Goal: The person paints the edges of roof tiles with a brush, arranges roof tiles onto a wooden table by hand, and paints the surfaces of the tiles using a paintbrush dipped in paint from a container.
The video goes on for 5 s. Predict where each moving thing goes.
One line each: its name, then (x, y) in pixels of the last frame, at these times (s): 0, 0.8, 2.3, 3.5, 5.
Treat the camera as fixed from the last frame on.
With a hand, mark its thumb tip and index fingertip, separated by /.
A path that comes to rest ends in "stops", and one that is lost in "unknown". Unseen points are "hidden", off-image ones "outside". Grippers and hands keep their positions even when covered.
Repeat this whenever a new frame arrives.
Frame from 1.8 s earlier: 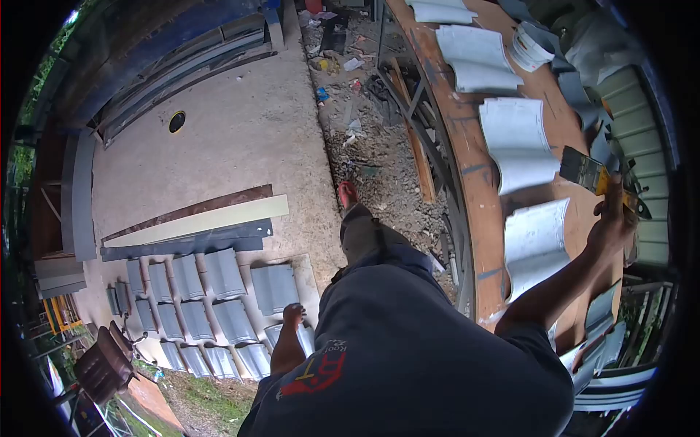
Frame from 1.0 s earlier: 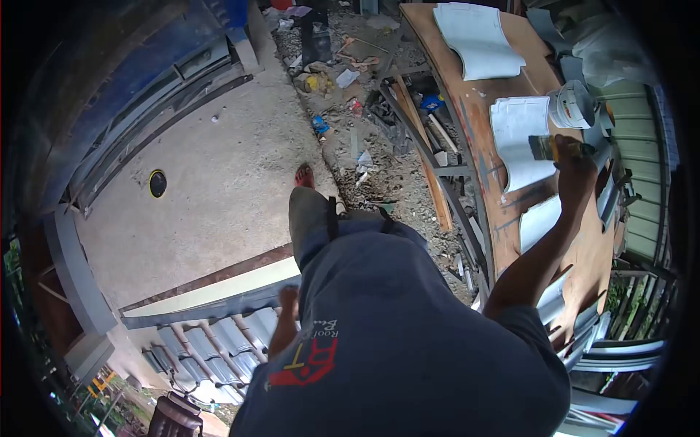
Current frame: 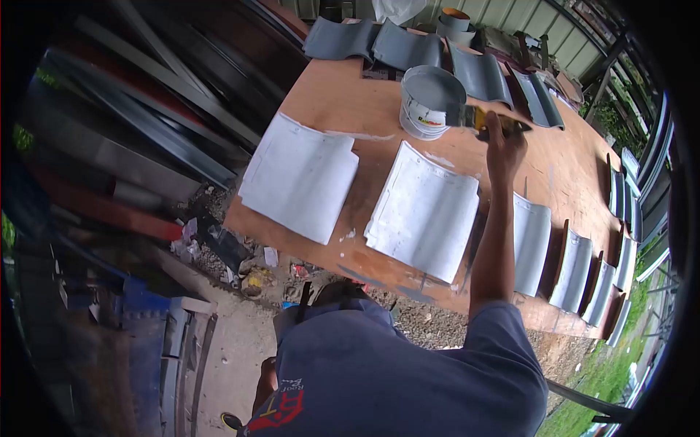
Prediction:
paintbrush with yellow and black handle: (483, 119) (428, 84) (458, 86) (286, 113) (274, 116)
left hand: (277, 356)/(282, 356) (219, 212)/(222, 215) (229, 200)/(232, 204) (234, 197)/(238, 202) (234, 197)/(238, 202)
right hand: (492, 113)/(490, 119) (426, 75)/(435, 84) (463, 85)/(468, 88) (287, 109)/(291, 113) (276, 121)/(274, 114)

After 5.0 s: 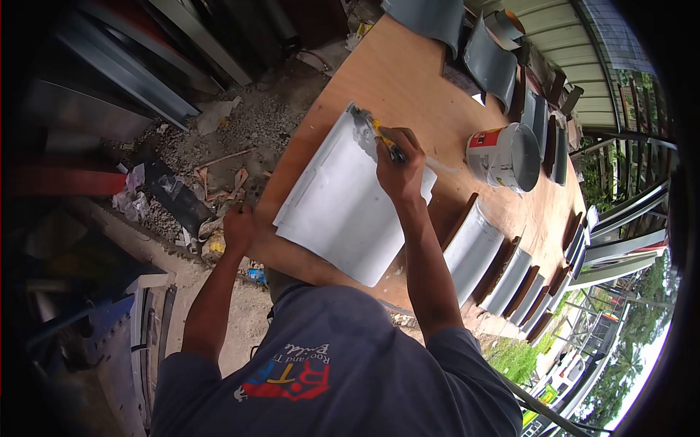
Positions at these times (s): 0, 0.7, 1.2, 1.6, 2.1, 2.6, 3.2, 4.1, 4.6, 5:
paintbrush with yellow and black handle: (378, 132) (560, 185) (540, 178) (538, 199) (480, 216) (469, 192) (430, 217) (449, 157) (433, 157) (433, 151)
right hand: (377, 141)/(379, 129) (568, 185)/(561, 185) (552, 175)/(551, 178) (549, 206)/(542, 206) (494, 221)/(488, 219) (471, 197)/(473, 194) (428, 231)/(430, 220) (442, 157)/(444, 156) (432, 151)/(436, 155) (430, 153)/(434, 151)

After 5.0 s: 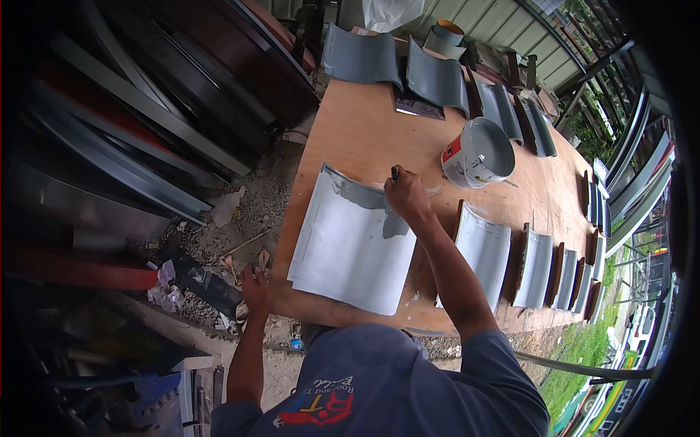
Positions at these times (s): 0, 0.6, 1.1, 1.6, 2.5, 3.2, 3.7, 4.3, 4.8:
paintbrush with yellow and black handle: (394, 177) (390, 182) (416, 228) (440, 222) (442, 256) (449, 251) (458, 236) (454, 234) (415, 274)
left hand: (258, 269)/(250, 263) (258, 270)/(249, 264) (260, 270)/(254, 264) (260, 270)/(255, 266) (268, 279)/(263, 281) (264, 277)/(257, 277) (267, 277)/(261, 279) stops
right hand: (392, 180)/(396, 177) (392, 173)/(398, 180) (420, 239)/(423, 231) (442, 231)/(445, 223) (445, 263)/(446, 259) (451, 259)/(452, 256) (464, 234)/(459, 240) (455, 245)/(457, 237) (418, 276)/(420, 269)

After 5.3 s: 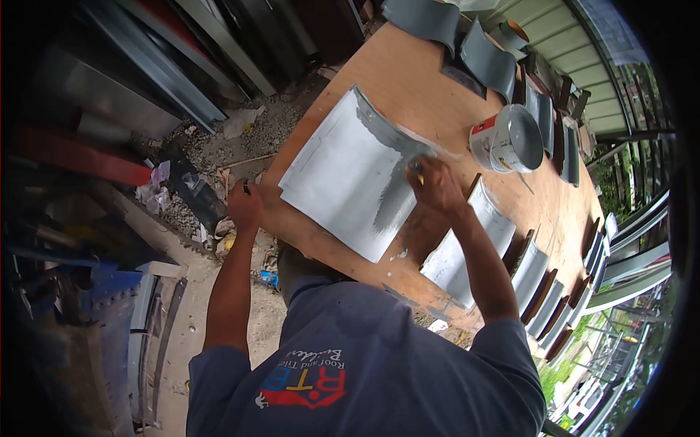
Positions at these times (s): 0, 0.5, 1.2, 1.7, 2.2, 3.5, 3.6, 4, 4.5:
paintbrush with yellow and black handle: (418, 173) (349, 182) (329, 196) (383, 148) (386, 175) (439, 136) (383, 134) (321, 188) (366, 108)
right hand: (414, 168)/(418, 160) (345, 196)/(350, 189) (326, 204)/(332, 199) (372, 157)/(381, 154) (386, 179)/(395, 172) (450, 141)/(453, 136) (387, 144)/(390, 134) (334, 200)/(327, 185) (370, 118)/(373, 107)

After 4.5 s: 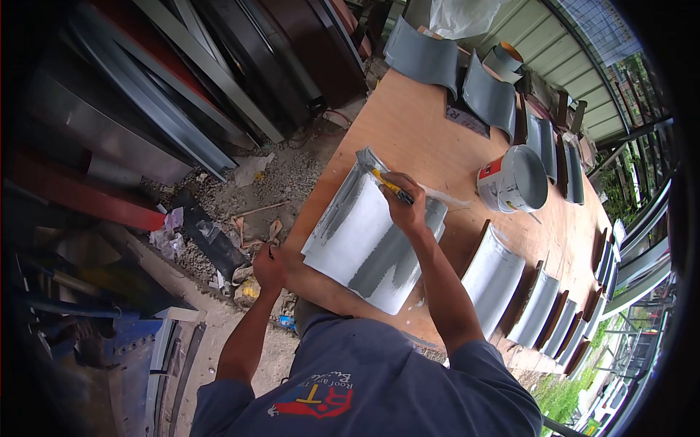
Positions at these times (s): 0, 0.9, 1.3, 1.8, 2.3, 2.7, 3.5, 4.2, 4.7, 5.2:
paintbrush with yellow and black handle: (381, 177) (361, 220) (391, 181) (404, 172) (394, 189) (353, 232) (329, 269) (318, 262) (312, 259) (319, 267)
right hand: (386, 187)/(387, 176) (364, 229)/(359, 215) (397, 182)/(399, 177) (402, 178)/(404, 169) (399, 195)/(400, 187) (359, 244)/(358, 233) (339, 279)/(330, 268) (331, 276)/(322, 265) (320, 269)/(314, 258) (330, 276)/(322, 265)

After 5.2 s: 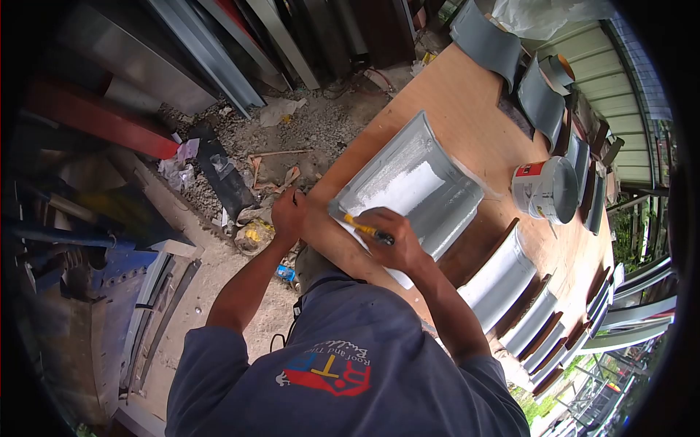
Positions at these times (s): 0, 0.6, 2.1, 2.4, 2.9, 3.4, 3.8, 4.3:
paintbrush with yellow and black handle: (354, 223) (360, 225) (570, 224) (437, 212) (422, 191) (367, 245) (404, 199) (354, 241)
left hand: (299, 193)/(297, 191) (300, 193)/(299, 194) (287, 199)/(280, 202) (291, 195)/(285, 199) stops
right hand: (364, 235)/(359, 222) (368, 237)/(363, 225) (577, 226)/(573, 217) (436, 220)/(441, 209) (427, 195)/(428, 188) (378, 255)/(374, 245) (409, 211)/(408, 203) (366, 253)/(356, 243)

